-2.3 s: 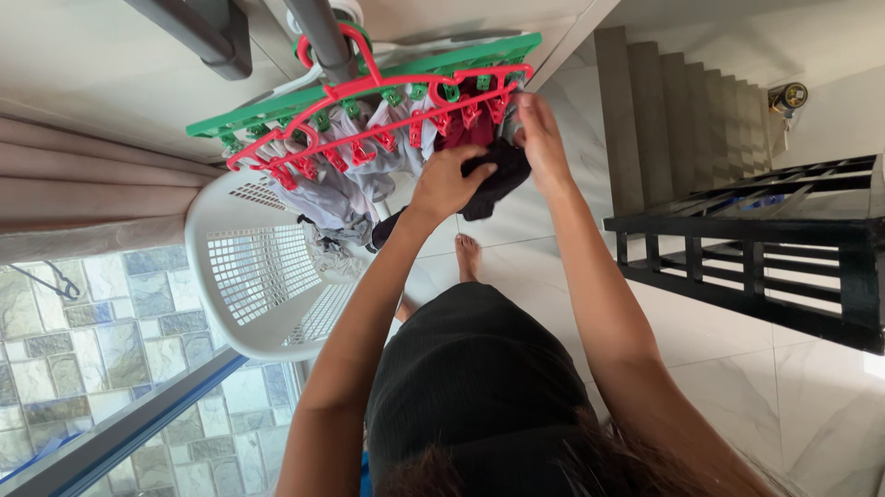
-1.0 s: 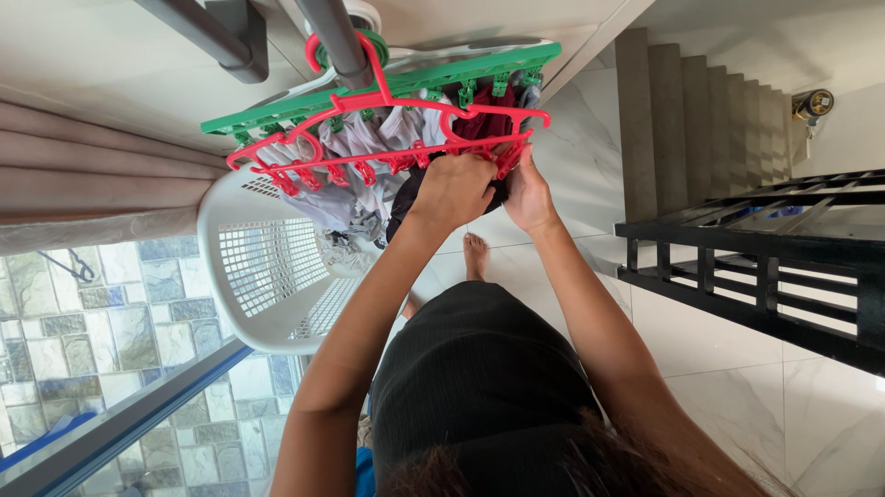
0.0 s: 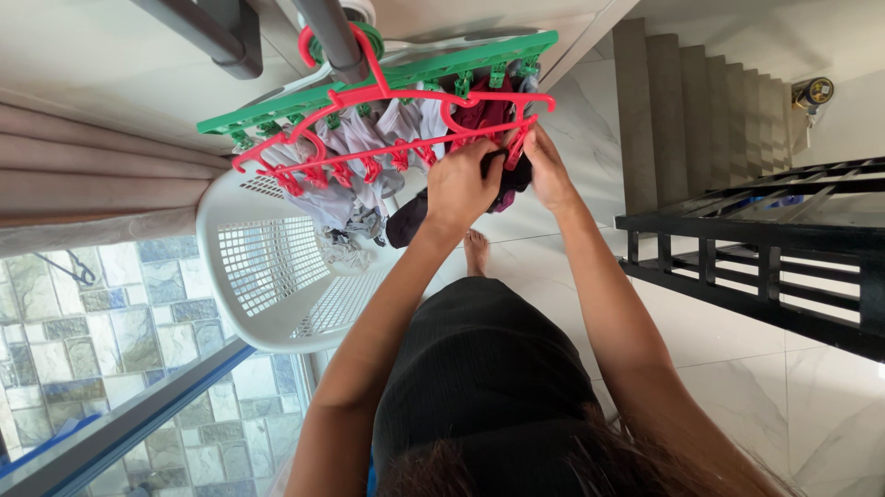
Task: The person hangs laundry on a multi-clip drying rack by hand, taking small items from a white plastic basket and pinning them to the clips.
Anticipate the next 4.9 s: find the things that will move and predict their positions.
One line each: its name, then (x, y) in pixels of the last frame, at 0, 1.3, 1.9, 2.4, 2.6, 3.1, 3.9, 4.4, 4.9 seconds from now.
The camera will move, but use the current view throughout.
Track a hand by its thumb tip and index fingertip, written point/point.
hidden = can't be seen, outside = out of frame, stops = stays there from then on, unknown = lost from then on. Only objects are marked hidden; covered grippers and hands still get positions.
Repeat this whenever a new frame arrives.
red clip hanger: (390, 127) (341, 121) (341, 121) (341, 121) (341, 121) (328, 133) (344, 136) (355, 136) (351, 139)
black garment: (449, 200) (467, 173) (411, 189) (424, 184) (429, 189) (436, 184) (426, 185) (435, 197) (439, 182)
left hand: (502, 157)/(494, 153) (450, 227)/(458, 216) (375, 259)/(362, 235) (322, 277)/(321, 250) (401, 230)/(405, 205) (425, 200)/(426, 188) (411, 180)/(413, 169) (429, 202)/(425, 193) (425, 196)/(421, 188)
right hand: (530, 131)/(508, 137) (498, 181)/(523, 150) (394, 224)/(397, 211) (392, 219)/(396, 210) (406, 224)/(412, 215) (440, 187)/(441, 146) (451, 147)/(446, 144) (460, 169)/(441, 162) (476, 133)/(460, 123)

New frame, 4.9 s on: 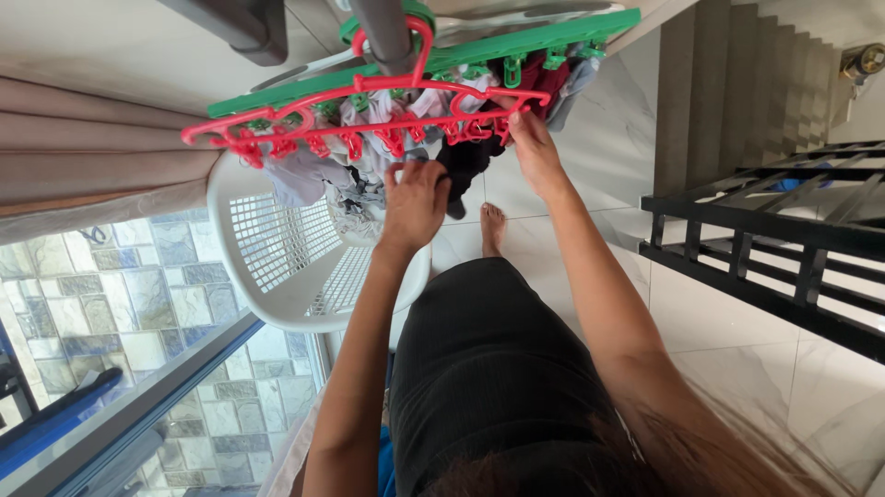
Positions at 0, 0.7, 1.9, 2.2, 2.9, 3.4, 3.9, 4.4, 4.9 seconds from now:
red clip hanger: (371, 110) (399, 123) (373, 117) (383, 118) stops
black garment: (463, 163) (489, 175) (489, 163) stops
white garment with pink print: hidden hidden hidden hidden (227, 222) (227, 222) (227, 222) (364, 205) (289, 239)
gray garment: hidden hidden hidden (367, 200) (367, 200) (372, 218) (291, 285) (264, 274) (273, 264)
left hand: (450, 182)/(445, 172) (486, 204)/(487, 207) (495, 202)/(493, 155) (402, 261)/(399, 235) (292, 297)/(289, 284) (288, 311)/(280, 295) (310, 326)/(305, 314) (302, 324)/(295, 319) (300, 288)/(285, 274)
right hand: (510, 113)/(493, 100) (536, 136)/(534, 123) (545, 175)/(554, 120) (513, 201)/(510, 194) (385, 243)/(374, 225) (375, 237)/(379, 237) (315, 284)/(313, 292) (370, 211)/(371, 203) (329, 230)/(334, 227)

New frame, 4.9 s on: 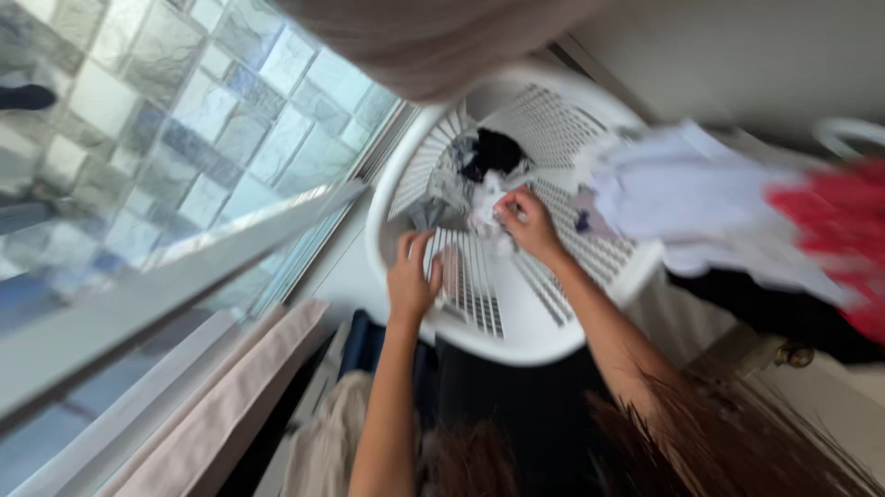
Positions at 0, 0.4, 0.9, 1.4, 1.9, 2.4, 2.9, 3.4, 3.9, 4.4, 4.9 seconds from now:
red clip hanger: (837, 235) (837, 235) (837, 235) (837, 235) (837, 235) (837, 235) (837, 235) (837, 235) (837, 235) (837, 235) (884, 254)
white garment with pink print: (489, 210) (585, 328) (691, 412) (725, 387) (736, 461) (718, 381) (672, 354) (704, 384) (774, 367) (736, 367) (775, 349)
gray garment: (429, 214) (457, 251) (529, 329) (548, 302) (535, 305) (525, 307) (518, 309) (538, 321) (613, 319) (634, 331) (647, 359)
left hand: (436, 259)/(431, 233) (490, 277)/(477, 266) (524, 295)/(535, 299) (584, 333)/(569, 323) (702, 401)/(716, 382) (609, 352)/(602, 333) (504, 259)/(535, 276) (532, 313)/(533, 298) (631, 313)/(645, 294) (722, 321)/(691, 304) (765, 315)/(763, 304)
right hand: (496, 211)/(502, 210) (696, 363)/(680, 336) (765, 427)/(735, 433) (792, 350)/(813, 346) (706, 406)/(712, 382) (828, 390)/(816, 381) (755, 405)/(779, 384) (801, 369)/(819, 368) (839, 366)/(840, 353) (732, 252)/(728, 197) (814, 245)/(787, 189)

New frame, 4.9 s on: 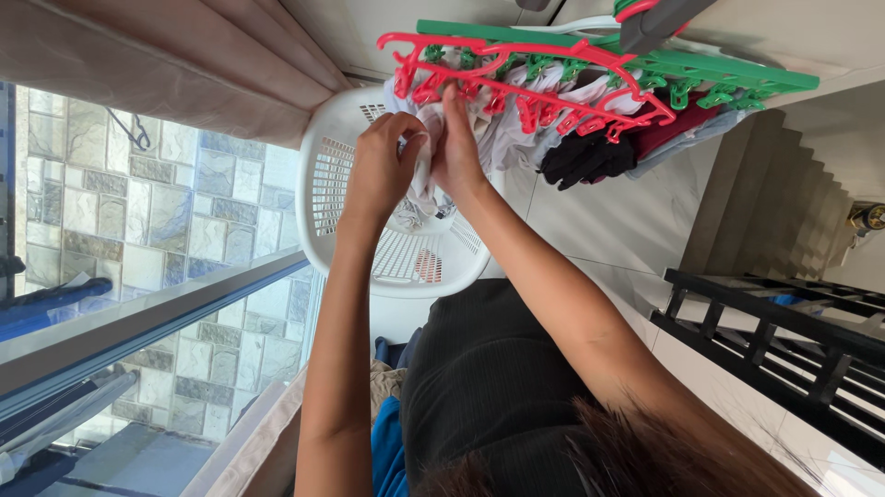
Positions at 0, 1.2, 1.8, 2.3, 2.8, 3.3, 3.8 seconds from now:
red clip hanger: (526, 80) (521, 103) (519, 105) (517, 95) (523, 84) (526, 105) (532, 101)
white garment with pink print: (426, 155) (430, 187) (430, 189) (446, 181) (463, 162) (474, 175) (487, 169)
left hand: (423, 140)/(418, 135) (419, 149)/(412, 149) (410, 156)/(406, 156) (425, 166)/(415, 150) (445, 139)/(441, 125) (469, 138)/(460, 132) (472, 136)/(466, 133)
right hand: (453, 92)/(438, 71) (452, 132)/(433, 134) (449, 156)/(433, 148) (466, 148)/(456, 131) (486, 97)/(462, 92) (482, 140)/(473, 131) (493, 143)/(483, 131)

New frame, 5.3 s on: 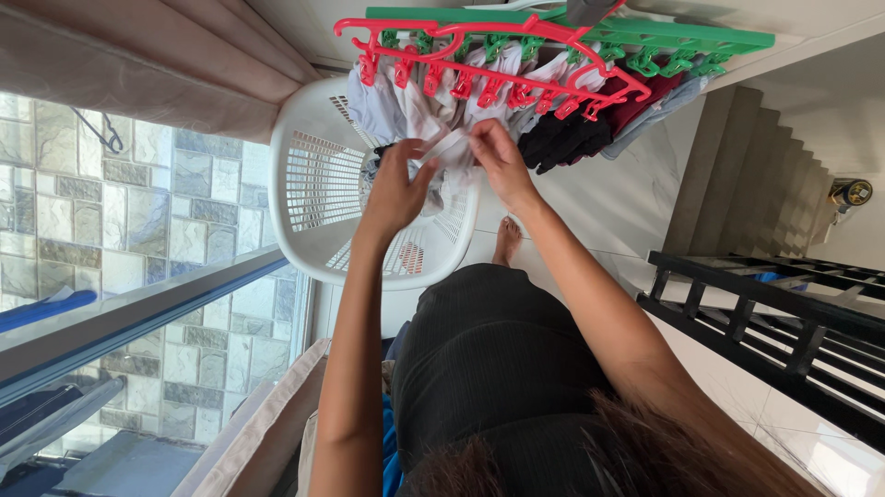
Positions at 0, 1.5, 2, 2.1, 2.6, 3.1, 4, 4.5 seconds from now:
white garment with pink print: (449, 149) (416, 127) (416, 127) (416, 127) (429, 146) (404, 118) stops
gray garment: (426, 196) (461, 188) (460, 180) (456, 184) (326, 262) (435, 224) (447, 192) (454, 180)
left hand: (438, 155)/(429, 138) (413, 226)/(397, 193) (425, 187)/(439, 168) (412, 182)/(423, 170) (406, 249)/(387, 242) (406, 198)/(415, 206) (445, 209)/(430, 165) (450, 160)/(439, 143)
right hand: (471, 143)/(470, 139) (528, 132)/(509, 144) (507, 141)/(490, 151) (506, 144)/(485, 152) (475, 152)/(467, 142) (432, 194)/(434, 189) (454, 203)/(457, 178) (453, 154)/(463, 134)

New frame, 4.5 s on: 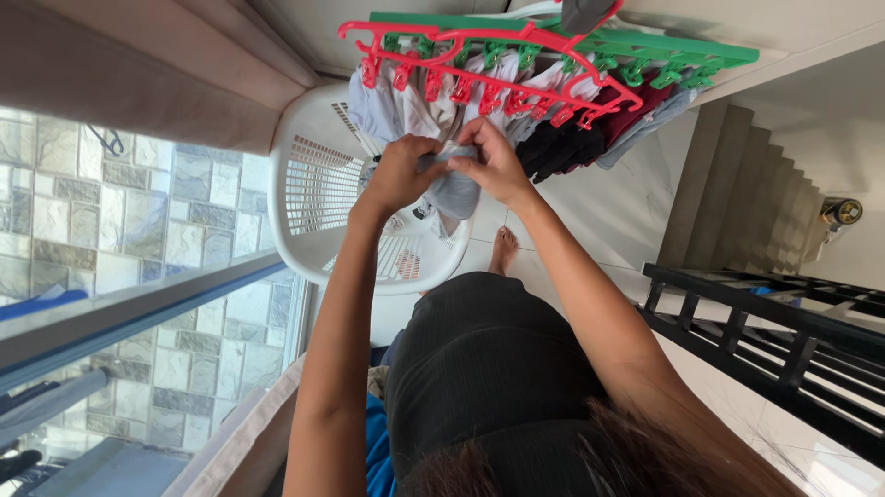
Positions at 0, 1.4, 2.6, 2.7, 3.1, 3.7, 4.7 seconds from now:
red clip hanger: (491, 69) (491, 69) (498, 88) (498, 86) (498, 77) (498, 77) hidden
gray garment: (451, 188) (435, 171) (444, 164) (446, 163) (469, 147) (466, 160) (466, 160)
left hand: (447, 168)/(437, 150) (429, 151)/(432, 150) (440, 145)/(442, 138) (446, 145)/(446, 141) (442, 169)/(448, 139) (349, 270)/(337, 252) (325, 268)/(322, 261)
right hand: (451, 162)/(461, 142) (468, 99)/(467, 88) (483, 122)/(473, 112) (480, 123)/(472, 114) (467, 153)/(481, 124) (417, 234)/(414, 217) (396, 242)/(394, 244)

